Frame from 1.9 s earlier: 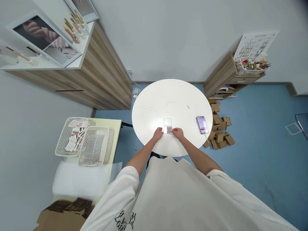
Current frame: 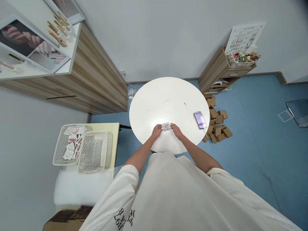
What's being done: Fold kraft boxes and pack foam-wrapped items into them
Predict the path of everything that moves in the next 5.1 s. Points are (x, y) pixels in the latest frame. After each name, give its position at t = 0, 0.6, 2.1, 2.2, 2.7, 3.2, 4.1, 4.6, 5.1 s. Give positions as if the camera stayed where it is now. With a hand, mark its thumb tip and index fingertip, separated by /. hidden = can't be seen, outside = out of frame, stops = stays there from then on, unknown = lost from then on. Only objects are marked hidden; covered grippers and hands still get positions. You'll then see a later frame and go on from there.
press-on nail card: (166, 127) (165, 128) (149, 126) stops
small clear plastic case: (166, 127) (165, 127) (149, 126) stops
white foam sheet: hidden hidden hidden hidden hidden hidden (105, 188) (103, 191) (112, 184)
left hand: (162, 130)/(162, 126) (162, 140)/(166, 133) (145, 142)/(147, 133) (146, 145)/(147, 135) (146, 169)/(146, 160) (121, 190)/(121, 180) (97, 204)/(99, 193) (95, 204)/(98, 194) (106, 197)/(109, 187)
right hand: (172, 124)/(170, 124) (171, 137)/(169, 130) (156, 140)/(156, 132) (157, 141)/(157, 134) (156, 160)/(154, 154) (132, 179)/(130, 174) (103, 193)/(103, 184) (97, 196)/(100, 187) (118, 181)/(118, 178)

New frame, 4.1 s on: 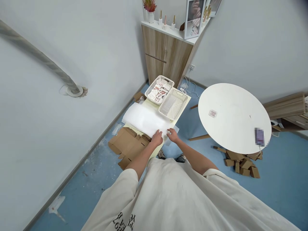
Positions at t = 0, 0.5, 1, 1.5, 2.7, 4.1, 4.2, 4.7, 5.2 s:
small clear plastic case: (213, 114) (213, 114) (213, 114) (213, 114) (213, 114) (216, 113) (217, 112) (229, 121) (230, 122)
white foam sheet: (167, 133) (166, 133) (176, 132) (195, 129) (225, 120) stops
left hand: (161, 138)/(162, 133) (160, 137)/(162, 133) (172, 137)/(173, 133) (198, 133)/(199, 129) (225, 132)/(228, 129) (215, 113)/(219, 112) (216, 114)/(220, 112) (227, 123)/(232, 121) (227, 123)/(231, 122)
right hand: (167, 134)/(167, 130) (165, 133)/(165, 129) (187, 133)/(184, 131) (215, 130)/(211, 127) (239, 126)/(237, 121) (233, 132)/(230, 128) (233, 133)/(230, 129) stops

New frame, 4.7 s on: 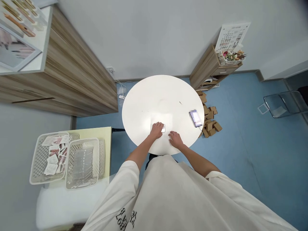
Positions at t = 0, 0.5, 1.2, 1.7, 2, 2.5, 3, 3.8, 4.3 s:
left hand: (160, 132)/(163, 127) (161, 132)/(165, 126) (157, 136)/(158, 134) (159, 133)/(162, 128) (161, 137)/(165, 130) (162, 136)/(167, 129) (162, 136)/(166, 128) (159, 134)/(161, 124) (159, 135)/(162, 128)
right hand: (171, 140)/(169, 136) (171, 139)/(169, 136) (172, 136)/(170, 134) (170, 129)/(170, 131) (170, 129)/(170, 129) (169, 129)/(173, 127) (169, 130)/(170, 130) (166, 132)/(162, 129) (165, 135)/(161, 131)

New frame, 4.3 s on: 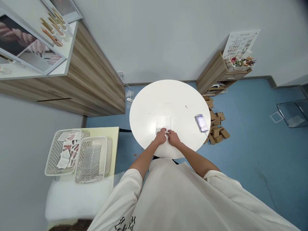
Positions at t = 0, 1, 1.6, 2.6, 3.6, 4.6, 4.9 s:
white foam sheet: (164, 125) (164, 125) (167, 125) (167, 124) (166, 131) (164, 128) (165, 128)
left hand: (164, 138)/(167, 130) (161, 132)/(158, 131) (166, 132)/(166, 132) (165, 136)/(169, 130) (167, 142)/(167, 136) (165, 139)/(164, 130) (165, 138)/(165, 130)
right hand: (170, 138)/(166, 134) (170, 139)/(165, 134) (172, 140)/(167, 133) (172, 139)/(168, 133) (172, 140)/(169, 139) (170, 129)/(168, 125) (171, 133)/(168, 129)

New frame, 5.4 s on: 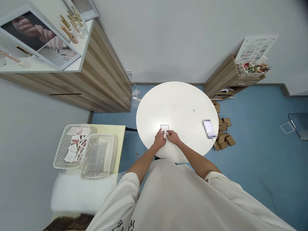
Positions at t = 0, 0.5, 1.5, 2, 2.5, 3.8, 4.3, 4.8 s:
white foam sheet: (165, 130) (152, 126) stops
left hand: (165, 139)/(164, 131) (151, 135)/(151, 127) (156, 139)/(157, 131) (161, 157)/(160, 148) (144, 184)/(140, 175) outside outside outside
right hand: (168, 135)/(167, 131) (155, 134)/(153, 127) (165, 139)/(163, 134) (170, 152)/(166, 148) (152, 172)/(147, 168) outside outside outside

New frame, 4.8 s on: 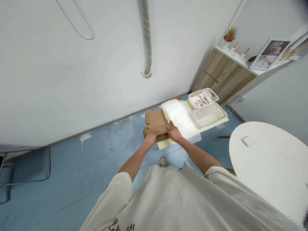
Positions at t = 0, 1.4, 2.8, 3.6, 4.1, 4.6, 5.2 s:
kraft cardboard box blank: (157, 123) (213, 121) (297, 171) (280, 167) (282, 166) (284, 167) (283, 168)
left hand: (155, 137)/(158, 135) (202, 132)/(213, 127) (271, 168)/(282, 173) (259, 170)/(266, 171) (265, 170)/(271, 172) (264, 170)/(273, 172) (267, 171)/(269, 172)
right hand: (169, 134)/(166, 134) (223, 136)/(221, 128) (296, 192)/(291, 184) (276, 186)/(270, 179) (288, 182)/(283, 178) (297, 178)/(289, 175) (288, 180)/(288, 176)

